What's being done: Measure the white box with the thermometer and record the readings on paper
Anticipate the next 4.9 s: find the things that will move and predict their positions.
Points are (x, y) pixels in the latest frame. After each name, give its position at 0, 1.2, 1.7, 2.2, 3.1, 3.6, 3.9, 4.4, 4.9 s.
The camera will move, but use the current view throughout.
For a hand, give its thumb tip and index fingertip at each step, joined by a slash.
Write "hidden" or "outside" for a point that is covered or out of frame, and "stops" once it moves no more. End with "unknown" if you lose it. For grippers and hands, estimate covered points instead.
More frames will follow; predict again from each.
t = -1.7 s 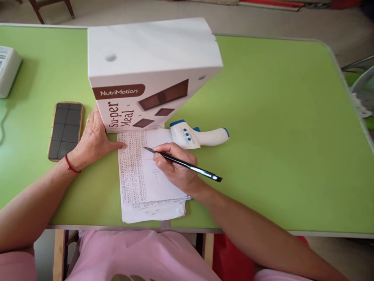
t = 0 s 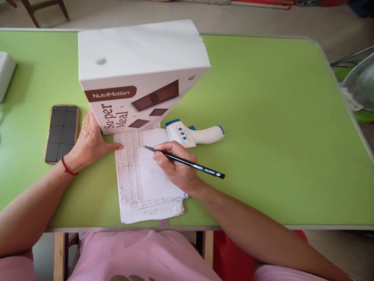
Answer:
white NutriMotion Super Meal box: (140, 78) (140, 78) (137, 77) (134, 105) (137, 121) (138, 125) stops
black pen: (185, 162) (175, 177) (160, 168) (149, 166) stops
white and blue infrared thermometer: (192, 134) (192, 134) (192, 134) (192, 134) (193, 184) (157, 188) (154, 188) stops
left hand: (120, 147)/(108, 109) (122, 139)/(108, 103) (117, 127)/(103, 104) (109, 143)/(112, 118) (119, 159)/(121, 136) (118, 164)/(125, 135) stops
right hand: (156, 152)/(155, 155) (162, 158)/(150, 157) (162, 163)/(154, 150) (170, 160)/(161, 154) (168, 207)/(159, 186) (143, 216)/(141, 202) (143, 219)/(136, 198) stops

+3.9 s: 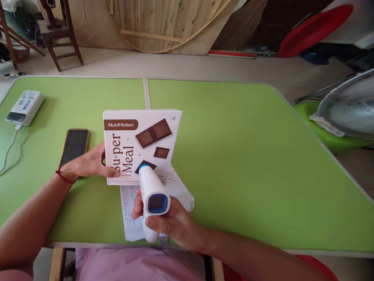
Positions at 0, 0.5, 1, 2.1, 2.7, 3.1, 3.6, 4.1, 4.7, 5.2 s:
white NutriMotion Super Meal box: (140, 146) (142, 146) (142, 145) (129, 119) (136, 120) (137, 120) stops
black pen: (149, 181) (149, 181) (149, 181) (149, 181) (149, 181) (149, 181) (201, 187) (177, 177) (173, 176) (174, 177)
white and blue infrared thermometer: (153, 197) (153, 198) (152, 197) (182, 160) (178, 154) (186, 155) stops
left hand: (124, 176)/(131, 154) (124, 177)/(131, 155) (124, 177)/(132, 154) (121, 153)/(114, 129) (120, 151)/(116, 135) (119, 153)/(117, 138) (124, 165)/(116, 135) stops
right hand: (144, 221)/(138, 208) (144, 222)/(136, 210) (145, 222)/(136, 207) (189, 169)/(179, 151) (190, 160)/(176, 146) (169, 167)/(158, 165) (162, 173)/(160, 175) (152, 170)/(154, 173) stops

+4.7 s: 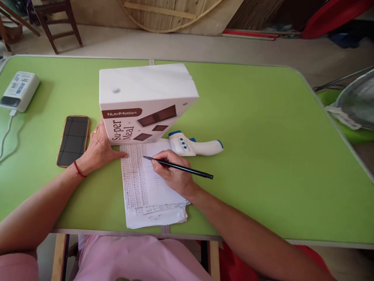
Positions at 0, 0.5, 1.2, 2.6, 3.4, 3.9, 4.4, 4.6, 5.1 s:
white NutriMotion Super Meal box: (145, 105) (145, 105) (145, 105) (145, 105) (145, 105) (145, 105) (142, 105) (143, 104) (135, 97)
black pen: (178, 167) (179, 167) (180, 166) (184, 166) (184, 166) (183, 166) (180, 181) (167, 179) (164, 182)
white and blue infrared thermometer: (193, 145) (193, 145) (193, 145) (193, 145) (193, 145) (193, 145) (193, 145) (193, 145) (185, 144)
left hand: (127, 156)/(118, 124) (127, 156)/(118, 126) (124, 154)/(117, 122) (125, 155)/(116, 119) (124, 154)/(118, 119) (124, 154)/(117, 120) (126, 147)/(116, 116) (127, 139)/(118, 123) (126, 139)/(117, 119)
right hand: (153, 160)/(155, 164) (153, 160)/(156, 165) (155, 160)/(157, 164) (159, 159)/(160, 163) (158, 159)/(160, 163) (157, 158)/(159, 163) (162, 163)/(152, 162) (177, 167)/(156, 161) (196, 153)/(187, 134)

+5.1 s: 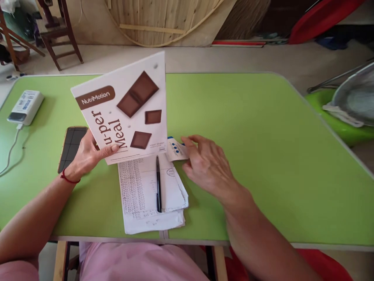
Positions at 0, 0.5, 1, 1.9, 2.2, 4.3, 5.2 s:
white NutriMotion Super Meal box: (126, 112) (137, 131) (140, 134) (140, 134) (140, 133) (140, 135) (133, 117)
white and blue infrared thermometer: (178, 150) (210, 144) (156, 182) (153, 182) (153, 183) (187, 141) (174, 146)
left hand: (120, 147)/(113, 129) (126, 157)/(119, 136) (125, 165)/(121, 141) (126, 164)/(122, 143) (128, 165)/(124, 150) (126, 166)/(125, 144) (117, 145)/(115, 133)
right hand: (189, 158)/(180, 140) (183, 164)/(188, 155) (138, 202)/(146, 193) (137, 201)/(141, 199) (137, 200)/(141, 198) (180, 158)/(183, 140) (185, 149)/(177, 144)

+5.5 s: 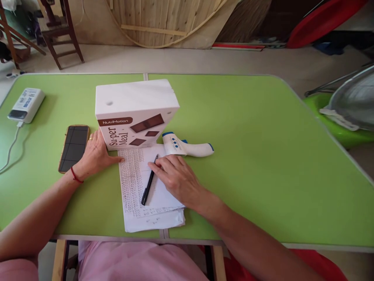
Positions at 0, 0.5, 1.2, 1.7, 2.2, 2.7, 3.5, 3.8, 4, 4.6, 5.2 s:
black pen: (150, 181) (201, 182) (172, 174) (172, 175) (174, 174) (174, 175) (176, 175) stops
right hand: (160, 168)/(148, 167) (159, 171)/(163, 173) (151, 167)/(152, 171) (150, 167)/(152, 171) (152, 167)/(153, 171) (151, 167)/(153, 172) (153, 166)/(155, 171) stops

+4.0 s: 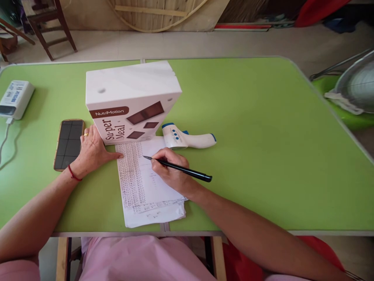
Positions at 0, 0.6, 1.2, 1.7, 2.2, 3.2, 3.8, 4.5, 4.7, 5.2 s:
white NutriMotion Super Meal box: (131, 103) (131, 103) (131, 103) (131, 104) (130, 101) (135, 120) stops
black pen: (178, 168) (178, 167) (177, 168) (175, 176) (161, 173) (166, 179) hidden hidden hidden hidden
white and blue infrared thermometer: (185, 138) (185, 138) (185, 138) (185, 138) (185, 138) (177, 137) (154, 176) stops
left hand: (120, 156)/(105, 126) (120, 156)/(104, 124) (120, 156)/(105, 125) (118, 142)/(107, 114) (118, 135)/(104, 113) (124, 152)/(118, 127) (126, 158)/(121, 135) stops
right hand: (153, 160)/(156, 165) (153, 160)/(155, 165) (153, 159)/(155, 165) (155, 160)/(149, 161) (166, 161)/(150, 153) (187, 149)/(180, 132) (145, 201)/(145, 184) (146, 192)/(139, 187) stops

